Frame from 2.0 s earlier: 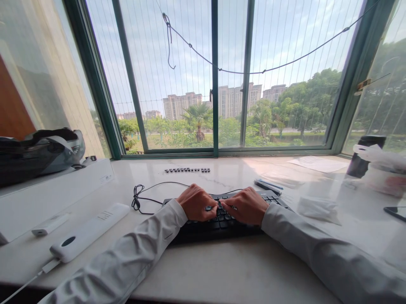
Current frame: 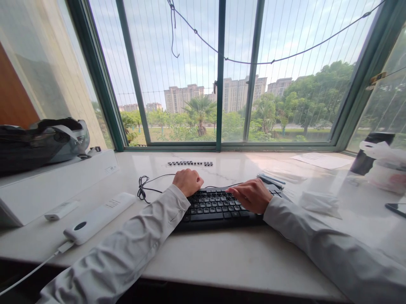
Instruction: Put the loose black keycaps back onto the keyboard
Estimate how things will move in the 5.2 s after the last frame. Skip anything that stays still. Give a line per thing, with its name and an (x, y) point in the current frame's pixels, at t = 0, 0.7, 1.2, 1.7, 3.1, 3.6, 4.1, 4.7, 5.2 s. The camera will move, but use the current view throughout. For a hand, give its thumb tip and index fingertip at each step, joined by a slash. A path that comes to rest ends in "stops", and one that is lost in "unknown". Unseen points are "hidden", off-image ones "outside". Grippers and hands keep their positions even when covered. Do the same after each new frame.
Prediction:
black keycap: (211, 163) (211, 163) (208, 162) (205, 162) (229, 197) (228, 197) (228, 197) (228, 196) (225, 196)
left hand: (200, 179)/(196, 182) (198, 177)/(194, 178) (198, 178)/(195, 179) (198, 177)/(195, 178) (218, 189)/(209, 195) (218, 192)/(209, 197) (218, 192)/(208, 197) (218, 193)/(209, 198) (221, 193)/(218, 197)
right hand: (230, 191)/(235, 198) (206, 164)/(210, 163) (206, 164)/(207, 164) (203, 162)/(204, 163) (232, 198)/(231, 198) (230, 198)/(229, 196) stops

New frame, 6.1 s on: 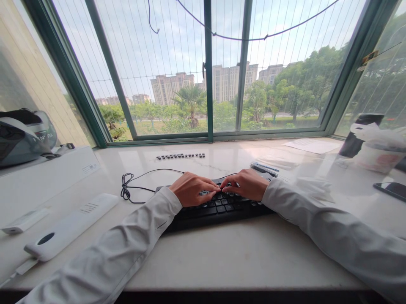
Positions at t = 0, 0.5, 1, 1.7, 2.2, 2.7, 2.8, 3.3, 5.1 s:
right hand: (224, 190)/(222, 187) (223, 188)/(223, 186) (225, 190)/(221, 186) (223, 191)/(220, 187) (224, 188)/(223, 187) (224, 190)/(223, 188) (224, 190)/(223, 188) (224, 191)/(222, 188) (227, 194)/(233, 196)

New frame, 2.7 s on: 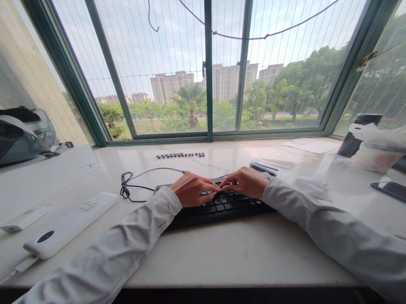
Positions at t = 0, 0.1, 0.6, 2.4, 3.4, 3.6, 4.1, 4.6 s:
left hand: (215, 194)/(223, 193) (215, 194)/(223, 192) (215, 194)/(223, 193) (216, 194)/(221, 194) (206, 176)/(205, 179) (204, 175)/(201, 179) (209, 179)/(204, 184) (208, 177)/(202, 182)
right hand: (223, 189)/(222, 187) (223, 189)/(222, 187) (224, 190)/(222, 187) (226, 193)/(232, 196) (226, 184)/(226, 187) (225, 188)/(232, 193) (227, 176)/(226, 178) (209, 160)/(207, 155)

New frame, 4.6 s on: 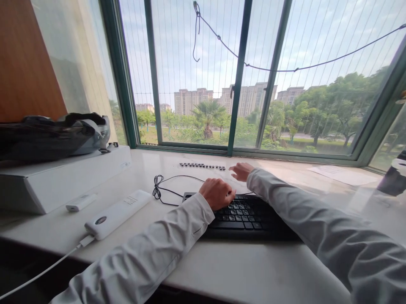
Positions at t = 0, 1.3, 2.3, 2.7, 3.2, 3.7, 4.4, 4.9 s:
black keycap: (224, 167) (218, 166) (265, 187) (261, 193) (251, 196) (248, 201) stops
left hand: (236, 191)/(227, 196) (234, 190)/(226, 193) (236, 189)/(224, 196) (238, 190)/(225, 198) (250, 204)/(248, 197) (246, 205)/(246, 204) (249, 203)/(249, 201) (248, 203)/(247, 199)
right hand: (232, 174)/(229, 170) (220, 168)/(222, 169) (268, 190)/(268, 188) (262, 199)/(260, 196) (255, 204)/(252, 203) (252, 205)/(249, 203) (252, 203)/(250, 198) (257, 205)/(254, 200)

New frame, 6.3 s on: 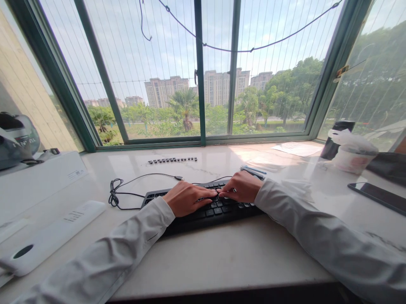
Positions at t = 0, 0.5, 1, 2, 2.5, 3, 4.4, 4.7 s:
black keycap: hidden hidden hidden (195, 158) (195, 158) (195, 159) (225, 187) (222, 189)
left hand: (211, 201)/(220, 196) (214, 200)/(216, 198) (212, 200)/(213, 202) (201, 184)/(200, 185) (200, 185)/(197, 185) (198, 185)/(192, 189) (204, 185)/(203, 188) (204, 185)/(202, 188)
right hand: (221, 194)/(224, 196) (219, 196)/(229, 197) (217, 191)/(231, 196) (221, 181)/(226, 187) (208, 165)/(212, 166) (196, 162)/(198, 158) (227, 189)/(227, 188) (225, 194)/(221, 188)

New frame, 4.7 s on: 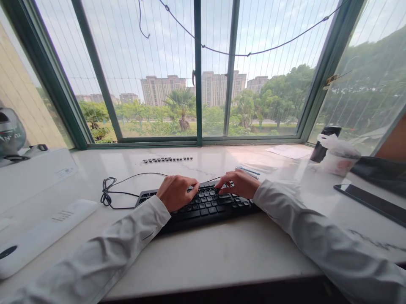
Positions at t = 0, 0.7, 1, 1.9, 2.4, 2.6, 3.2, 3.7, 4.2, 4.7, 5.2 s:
left hand: (199, 185)/(197, 188) (200, 186)/(198, 189) (200, 186)/(198, 189) (201, 187)/(199, 190) (213, 205)/(221, 192) (214, 206)/(222, 193) (217, 199)/(221, 197) (220, 197)/(212, 202) (219, 196)/(211, 203) (216, 198)/(217, 198) (206, 189)/(200, 195)
right hand: (219, 194)/(216, 188) (217, 194)/(214, 190) (218, 193)/(215, 190) (219, 194)/(215, 195) (221, 194)/(219, 196) (222, 196)/(221, 198) (222, 198)/(223, 201) (221, 195)/(225, 199) (220, 196)/(228, 202) (219, 193)/(223, 198) (219, 192)/(228, 197)

